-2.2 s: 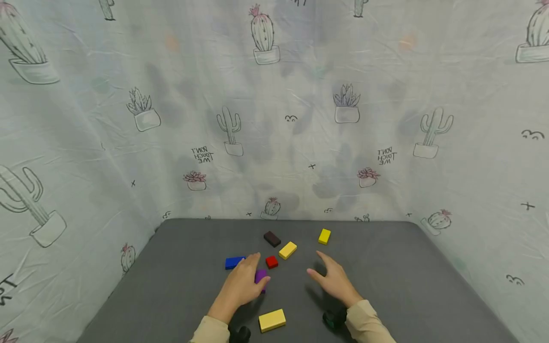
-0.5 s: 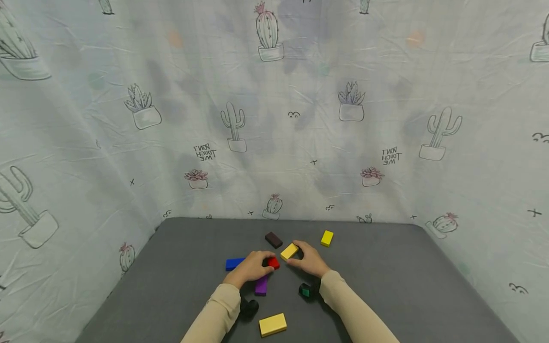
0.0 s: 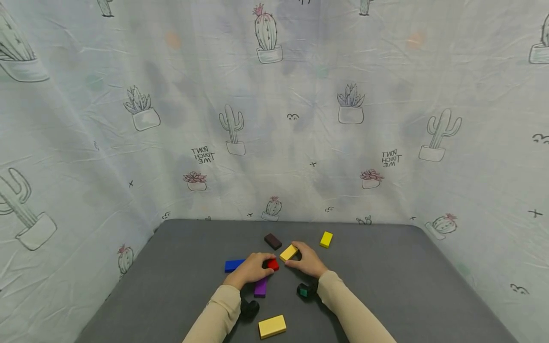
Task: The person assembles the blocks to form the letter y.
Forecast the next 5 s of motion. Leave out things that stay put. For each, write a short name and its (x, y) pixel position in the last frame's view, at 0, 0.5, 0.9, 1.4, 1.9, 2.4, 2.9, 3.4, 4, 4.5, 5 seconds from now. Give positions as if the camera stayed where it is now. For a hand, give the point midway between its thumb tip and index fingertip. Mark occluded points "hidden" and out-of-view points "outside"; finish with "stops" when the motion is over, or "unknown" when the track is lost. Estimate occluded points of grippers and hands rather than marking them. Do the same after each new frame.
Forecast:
small red cube: (273, 265) (272, 265) (273, 263) (273, 260) (273, 257) (279, 254) (289, 253) (299, 254) (306, 253) stops
pale yellow rectangular block: (289, 252) (289, 253) (289, 251) (290, 251) (293, 250) (300, 251) (310, 252) (317, 251) stops
left hand: (272, 267) (272, 267) (272, 265) (273, 262) (273, 259) (278, 255) (289, 255) (299, 255) (306, 255) stops
right hand: (286, 254) (286, 254) (287, 254) (288, 252) (291, 251) (298, 252) (308, 252) (316, 252) stops

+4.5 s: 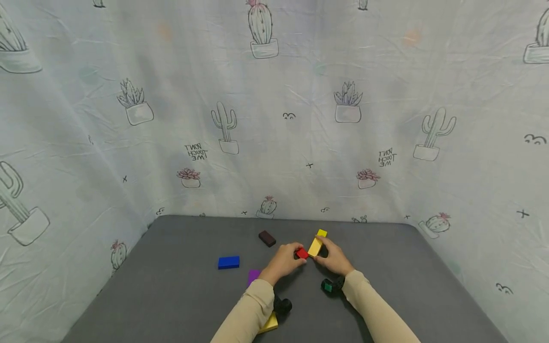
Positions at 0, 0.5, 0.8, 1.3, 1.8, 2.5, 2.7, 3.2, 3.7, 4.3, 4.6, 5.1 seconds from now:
left hand: (302, 256) (302, 257) (302, 259) (303, 260) (306, 261) (309, 261) (309, 261) (308, 261) (301, 265) (294, 274) (289, 281) (282, 292)

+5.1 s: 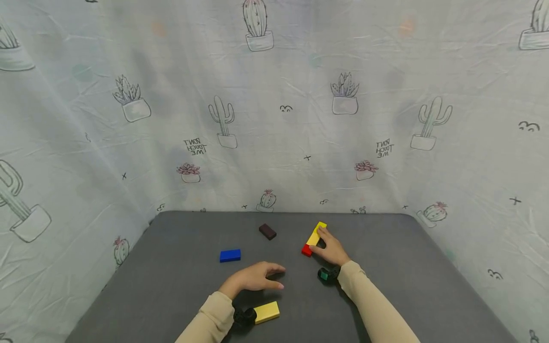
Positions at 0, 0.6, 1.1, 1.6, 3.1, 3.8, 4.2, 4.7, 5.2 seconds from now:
pale yellow rectangular block: (267, 313) (267, 313) (265, 314) (263, 316) (266, 308) (267, 294) (268, 287) (276, 279) (289, 259)
left hand: (281, 282) (277, 309) (270, 312) (264, 317) (266, 309) (267, 294) (268, 286) (277, 277) (288, 257)

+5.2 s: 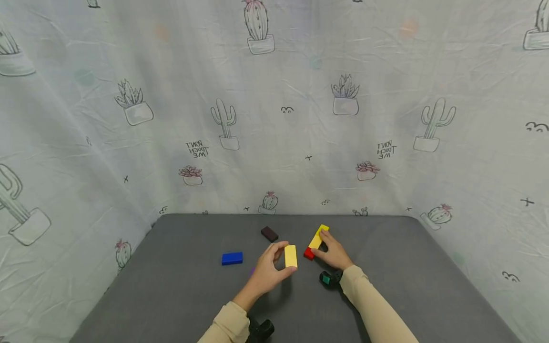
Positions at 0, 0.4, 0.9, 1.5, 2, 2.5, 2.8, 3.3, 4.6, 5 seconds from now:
pale yellow rectangular block: (291, 257) (296, 248) (296, 242) (296, 246) stops
left hand: (290, 256) (296, 247) (294, 242) (293, 245) (292, 246) (294, 245) (295, 246) (294, 249) (264, 240) (264, 238)

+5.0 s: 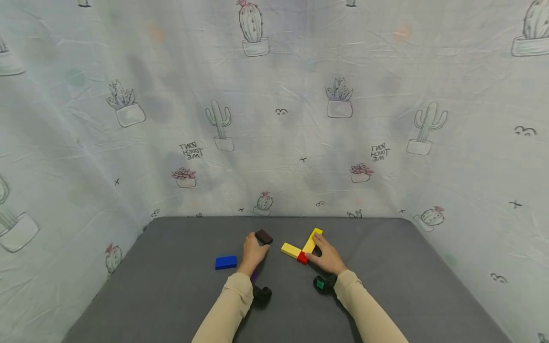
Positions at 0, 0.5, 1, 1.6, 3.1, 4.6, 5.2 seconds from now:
dark brown rectangular block: (264, 237) (264, 237) (265, 236) (263, 235) (274, 239) (277, 245) (277, 244)
left hand: (258, 241) (259, 238) (261, 237) (259, 238) (271, 240) (272, 246) (269, 248)

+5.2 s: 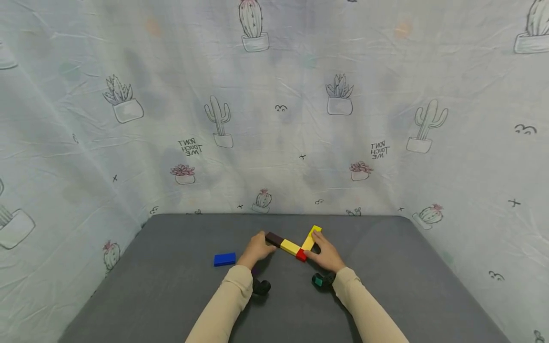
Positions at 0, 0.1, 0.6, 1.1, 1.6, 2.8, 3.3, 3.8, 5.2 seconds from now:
purple rectangular block: hidden (250, 277) (250, 277) (250, 277) (246, 280) (246, 273) (252, 267) (272, 268) (296, 269)
left hand: (267, 242) (266, 244) (262, 258) (252, 272) (245, 280) (245, 274) (251, 268) (271, 270) (293, 269)

